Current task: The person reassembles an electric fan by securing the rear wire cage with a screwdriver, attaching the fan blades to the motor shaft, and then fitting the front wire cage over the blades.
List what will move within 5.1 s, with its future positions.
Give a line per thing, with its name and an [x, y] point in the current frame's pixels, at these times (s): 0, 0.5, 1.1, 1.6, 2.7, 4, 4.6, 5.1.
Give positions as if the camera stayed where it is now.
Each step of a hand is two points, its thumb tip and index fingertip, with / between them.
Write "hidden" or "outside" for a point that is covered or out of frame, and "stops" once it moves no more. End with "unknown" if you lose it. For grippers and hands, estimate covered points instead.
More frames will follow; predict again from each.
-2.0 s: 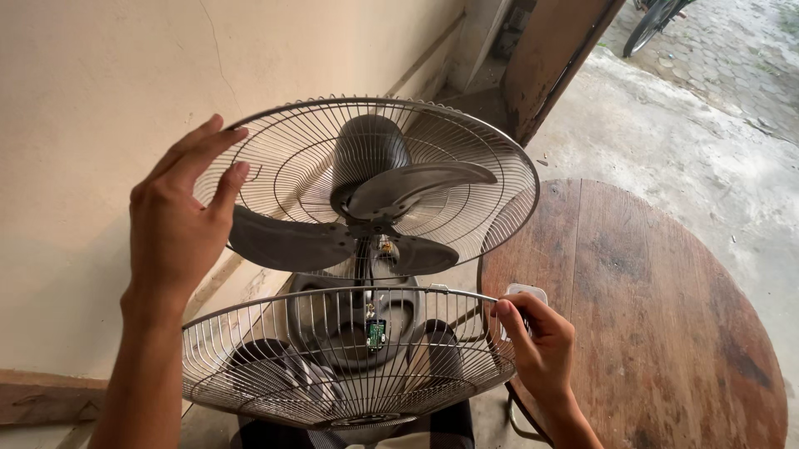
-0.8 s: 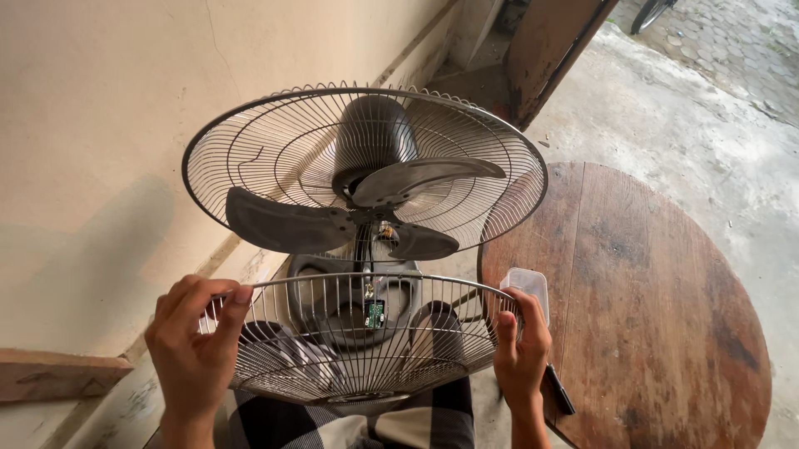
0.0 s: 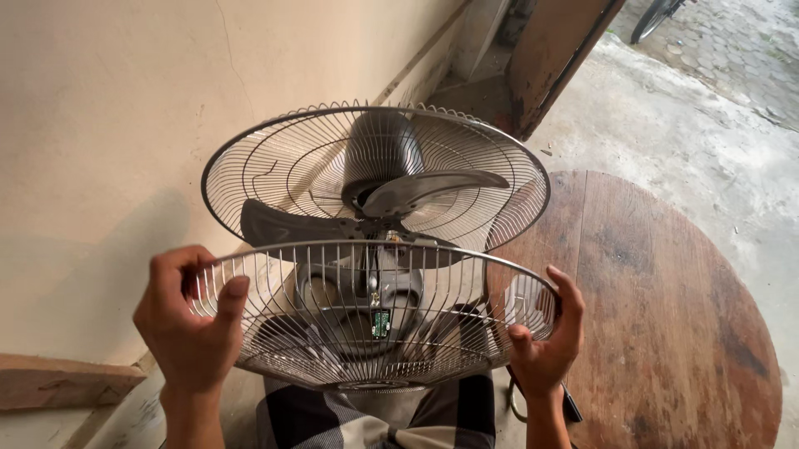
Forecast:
front wire fan cage: [373, 316] [382, 232] [388, 215] [388, 215] [380, 198] [390, 194] stops
left hand: [245, 276]/[213, 269] [251, 147]/[231, 170] [258, 131]/[226, 150] [258, 137]/[230, 158] [269, 125]/[232, 142] [418, 123]/[410, 117] [390, 111]/[383, 110] [384, 111]/[382, 109]
right hand: [516, 328]/[554, 275] [517, 234]/[552, 194] [522, 211]/[545, 175] [516, 210]/[538, 175] [510, 208]/[534, 176] [512, 217]/[555, 193] [504, 245]/[534, 212] [491, 260]/[521, 235]

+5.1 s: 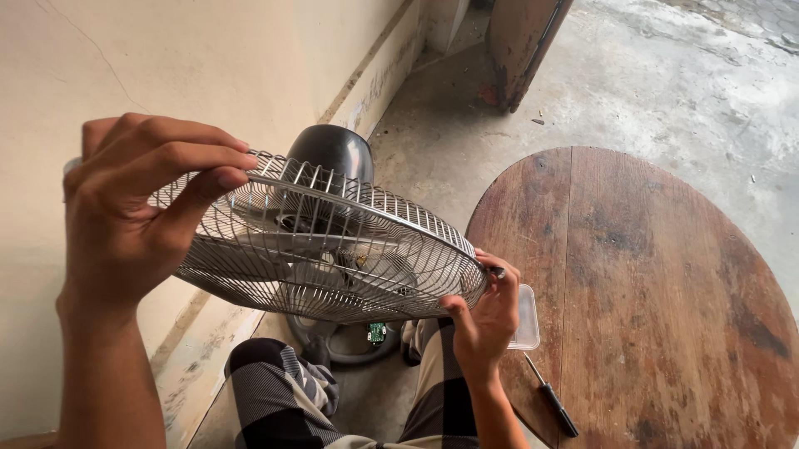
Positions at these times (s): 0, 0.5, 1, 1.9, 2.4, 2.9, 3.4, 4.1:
front wire fan cage: [293, 256] [273, 251] [267, 247] [261, 244] [264, 242] [262, 241] [263, 238] [265, 246]
left hand: [246, 168]/[242, 167] [340, 235]/[327, 207] [334, 230]/[340, 217] [403, 312]/[398, 273] [401, 339]/[391, 279] [402, 338]/[399, 271] [405, 335]/[402, 272] [350, 296]/[388, 300]
right hand: [442, 299]/[478, 260] [424, 313]/[470, 274] [409, 332]/[459, 287] [449, 308]/[457, 293] [454, 303]/[461, 288] [451, 303]/[463, 291] [449, 302]/[466, 296] [455, 307]/[469, 295]

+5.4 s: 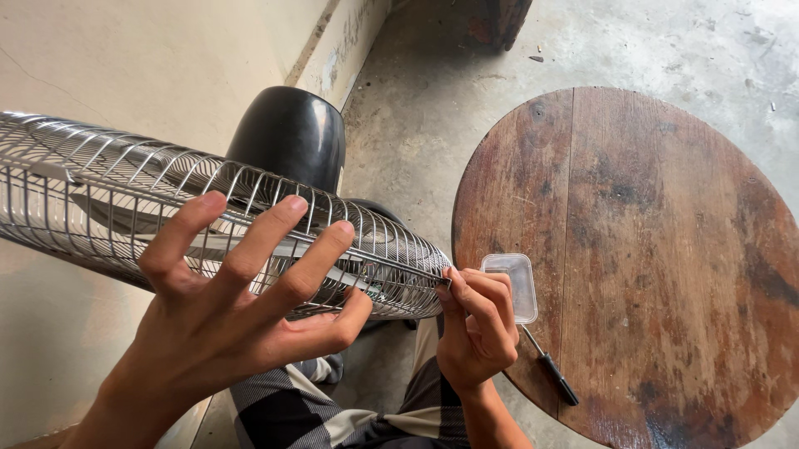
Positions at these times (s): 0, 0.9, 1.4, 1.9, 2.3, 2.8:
front wire fan cage: [202, 243] [204, 241] [207, 240] [210, 249] [210, 247] [215, 261]
left hand: [352, 310]/[343, 302] [355, 294]/[348, 300] [347, 279]/[343, 299] [335, 298]/[351, 298] [346, 315]/[343, 314] [353, 316]/[359, 306]
right hand: [439, 282]/[452, 274] [444, 282]/[451, 265] [443, 285]/[447, 261] [445, 283]/[445, 267] [440, 285]/[447, 276] [448, 297]/[455, 271]

